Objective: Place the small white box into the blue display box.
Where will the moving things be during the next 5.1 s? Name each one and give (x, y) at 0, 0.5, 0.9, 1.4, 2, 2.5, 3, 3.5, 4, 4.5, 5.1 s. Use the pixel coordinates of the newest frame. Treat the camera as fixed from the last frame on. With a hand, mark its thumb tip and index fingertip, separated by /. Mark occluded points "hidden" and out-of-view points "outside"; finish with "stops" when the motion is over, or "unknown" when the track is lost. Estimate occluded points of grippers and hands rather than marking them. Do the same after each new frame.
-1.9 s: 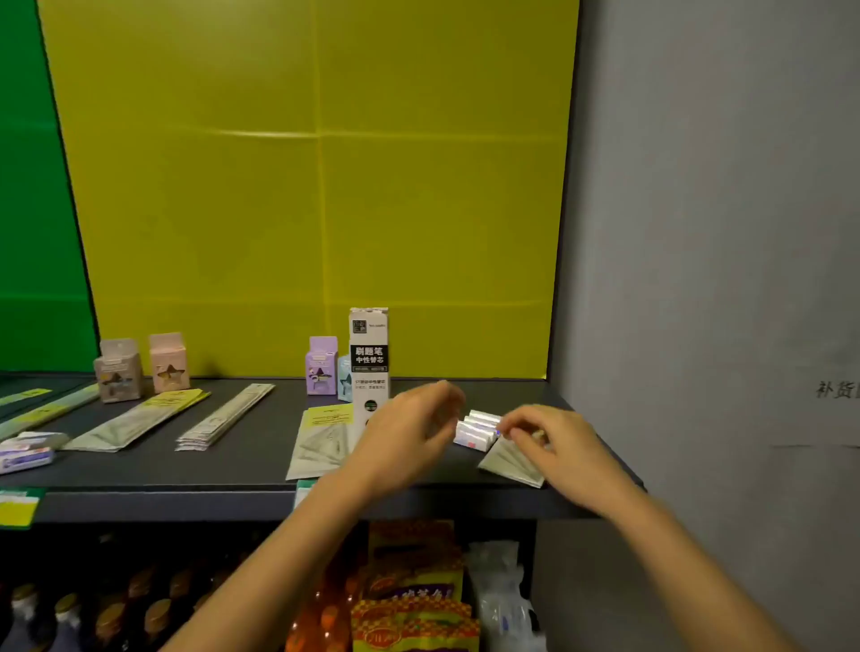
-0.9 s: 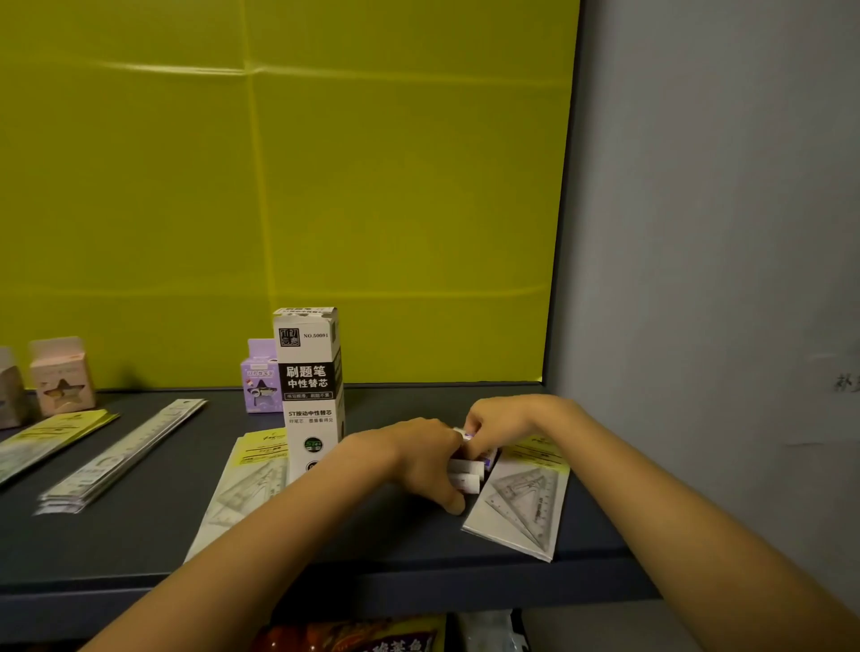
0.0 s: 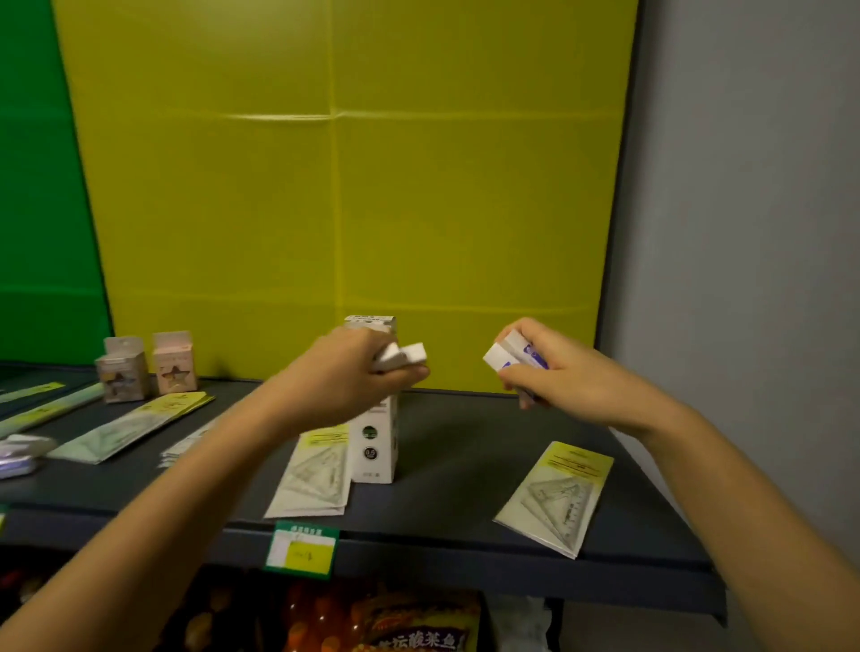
small white eraser boxes: (400, 356) outside outside outside outside outside outside outside outside outside outside
small white eraser boxes: (513, 354) (152, 494) outside outside outside outside outside outside outside outside outside
left hand: (429, 366)/(392, 379) outside outside outside outside outside outside outside outside outside outside
right hand: (494, 368)/(491, 354) (82, 540)/(133, 499) outside outside outside outside outside outside outside outside outside

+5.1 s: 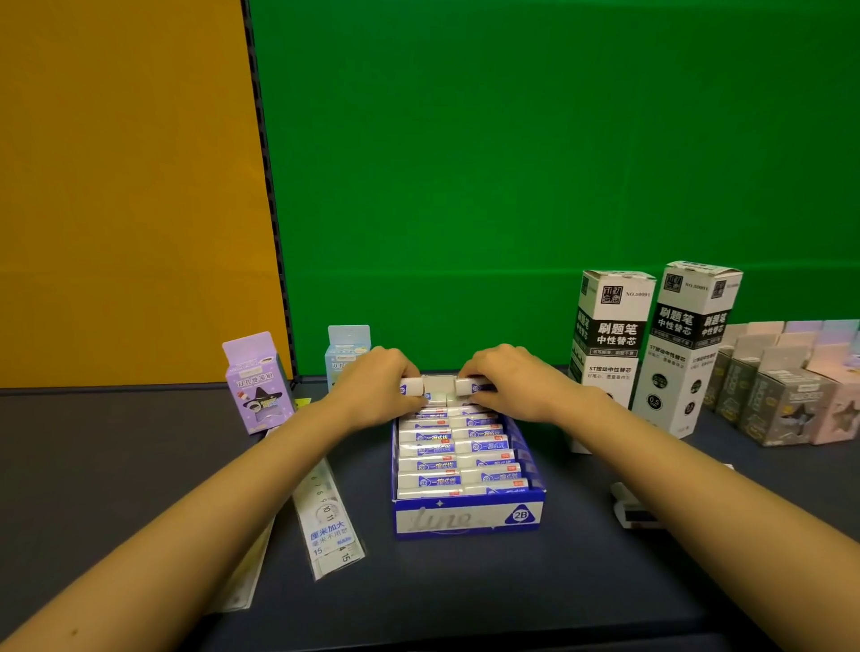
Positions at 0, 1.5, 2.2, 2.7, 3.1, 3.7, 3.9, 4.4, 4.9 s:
small white eraser boxes: (417, 387) (420, 395) (427, 407) (430, 405) (426, 403) (420, 399) stops
small white eraser boxes: (470, 387) (465, 402) (466, 407) (467, 407) (473, 405) (482, 402) stops
small white eraser boxes: (634, 509) (634, 509) (634, 509) (634, 509) (634, 509) (651, 494) (642, 490) (653, 483) (418, 399)
small white eraser boxes: (730, 493) (730, 493) (730, 493) (730, 493) (730, 493) (724, 492) (732, 490) (739, 467) (570, 421)
left hand: (430, 396)/(418, 394) (430, 398)/(420, 384) (445, 411)/(438, 391) (433, 402)/(434, 399) (543, 409)/(523, 411) (675, 515)/(647, 477) (665, 519)/(633, 479) (686, 520)/(657, 501) (447, 404)/(440, 414)
right hand: (466, 390)/(457, 378) (474, 403)/(462, 400) (475, 405)/(462, 399) (476, 407)/(460, 399) (595, 398)/(566, 396) (716, 510)/(666, 460) (713, 512)/(705, 495) (720, 493)/(720, 472) (556, 428)/(550, 415)

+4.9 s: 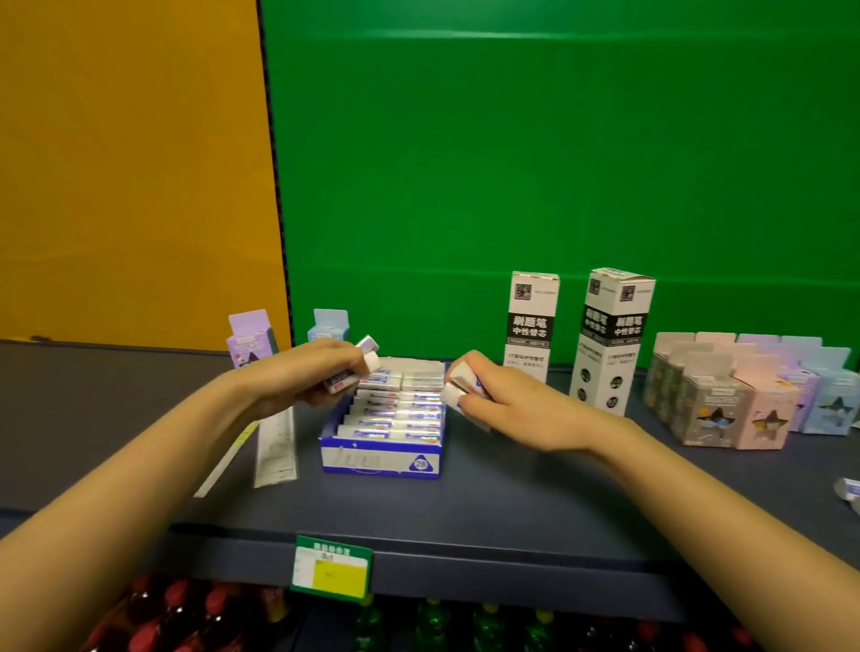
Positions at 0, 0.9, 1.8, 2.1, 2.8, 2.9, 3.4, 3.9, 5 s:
small white eraser boxes: (353, 364) (336, 355) (335, 352) (315, 353) (325, 359) (334, 362) (373, 354) (377, 386) (382, 398)
small white eraser boxes: (462, 390) (413, 380) (392, 371) (365, 377) (361, 381) (367, 385) (367, 385) hidden hidden
left hand: (374, 370)/(366, 377) (341, 357)/(346, 361) (346, 352)/(349, 359) (325, 351)/(325, 360) (338, 357)/(345, 363) (346, 361)/(356, 362) (378, 338)/(363, 361) (376, 389)/(376, 380) (380, 391)/(390, 382)
right hand: (452, 395)/(459, 388) (412, 387)/(408, 377) (383, 370)/(388, 369) (364, 385)/(364, 373) (366, 375)/(363, 368) (361, 346)/(359, 335) (395, 351)/(395, 351) (416, 383)/(421, 378) (417, 392)/(421, 389)

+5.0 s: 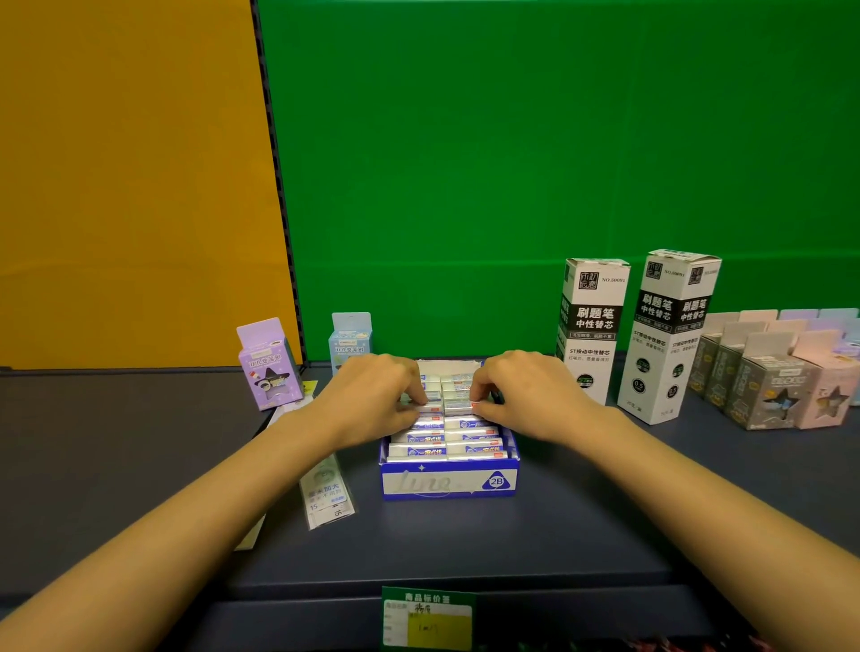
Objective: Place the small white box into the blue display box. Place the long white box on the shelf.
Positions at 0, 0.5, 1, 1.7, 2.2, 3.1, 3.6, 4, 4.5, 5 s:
small white eraser boxes: (433, 409) (432, 410) (452, 399) hidden hidden hidden hidden hidden hidden hidden
long white pen refill box: (590, 340) (590, 340) (590, 340) (583, 347) (633, 336) outside outside outside outside outside
long white pen refill box: (668, 336) (668, 336) (668, 336) (660, 338) (719, 353) hidden hidden hidden outside outside
left hand: (429, 400)/(435, 389) (426, 408)/(430, 408) (485, 383)/(481, 357) (610, 379)/(564, 310) (652, 360)/(624, 323) outside outside outside outside outside
right hand: (469, 398)/(469, 394) (475, 395)/(466, 393) (536, 363)/(520, 360) (662, 360)/(665, 300) (703, 334)/(707, 306) unknown

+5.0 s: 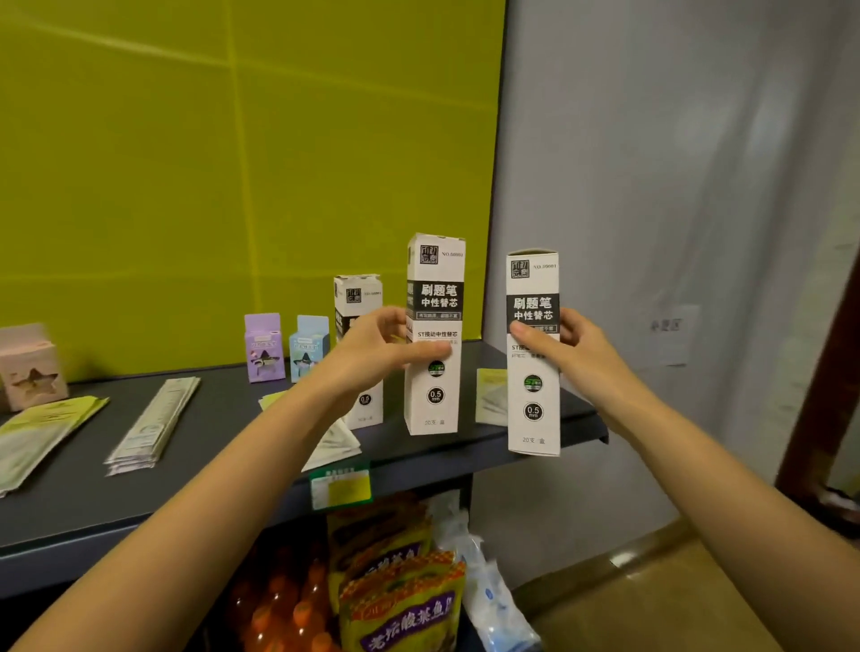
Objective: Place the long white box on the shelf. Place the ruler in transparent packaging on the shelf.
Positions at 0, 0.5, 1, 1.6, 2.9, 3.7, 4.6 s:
long white pen refill box: (533, 352) (497, 303) (466, 315) (462, 320) (460, 322) (460, 322) hidden
triangle rulers in clear packaging: (322, 433) (322, 433) (322, 433) (322, 433) (305, 420) (279, 412) hidden
triangle rulers in clear packaging: (493, 397) (493, 397) (493, 397) (493, 397) (500, 396) (538, 382) (92, 520)
left hand: (446, 346)/(431, 324) (460, 324)/(438, 301) (442, 333)/(414, 313) (442, 349)/(420, 317) (341, 434)/(273, 415) (287, 427)/(264, 430) unknown
right hand: (513, 324)/(523, 311) (480, 289)/(491, 275) (452, 306)/(461, 290) (455, 325)/(461, 298) (466, 403)/(508, 371) (521, 388)/(522, 379) (37, 547)/(76, 464)

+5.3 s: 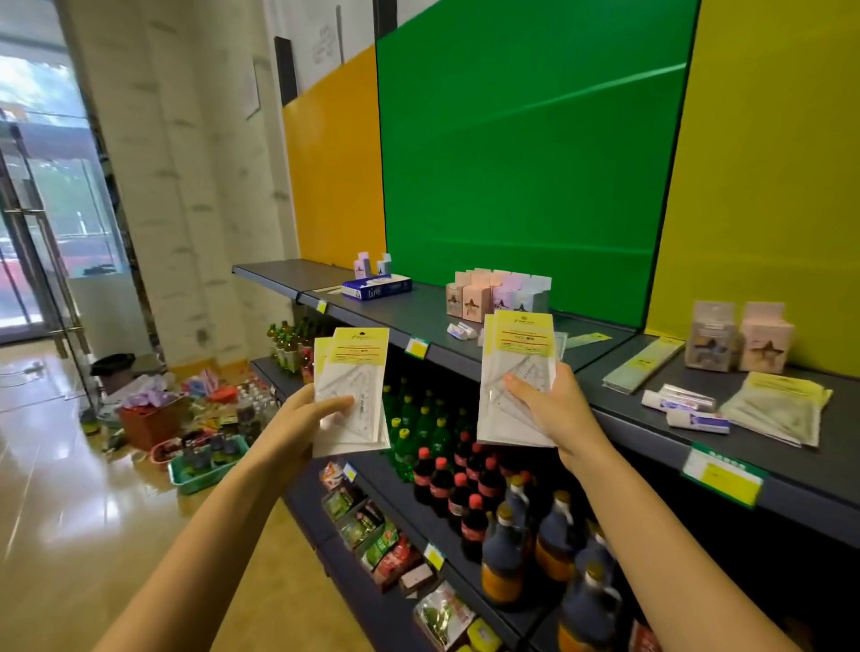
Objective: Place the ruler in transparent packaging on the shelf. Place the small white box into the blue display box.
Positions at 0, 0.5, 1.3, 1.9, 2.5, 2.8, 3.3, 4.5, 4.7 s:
triangle rulers in clear packaging: (351, 391) (522, 295) (706, 337) (780, 358) (772, 379) (769, 378) (751, 367) stops
triangle rulers in clear packaging: (517, 378) (672, 316) (778, 394) (764, 418) (764, 418) (764, 418) hidden hidden hidden
small white eraser boxes: (697, 421) (697, 421) (697, 421) (697, 421) (697, 421) (697, 421) (697, 421) (624, 336) (506, 301)
small white eraser boxes: (679, 399) (679, 399) (679, 399) (679, 399) (679, 399) (679, 399) (666, 400) (672, 310) (595, 303)
left hand: (355, 400)/(356, 390) (519, 303)/(522, 293) (694, 339)/(697, 334) (762, 364)/(776, 361) (733, 378)/(737, 396) (741, 382)/(754, 395) (652, 353)/(658, 356) (629, 340)/(618, 337) (514, 303)/(508, 317)
right hand: (503, 375)/(518, 357) (652, 312)/(679, 304) (795, 397)/(806, 406) (812, 366)/(792, 368) (815, 378)/(784, 375) (796, 365)/(762, 371) (650, 398)/(668, 381) (649, 308)/(657, 302) (572, 300)/(578, 302)

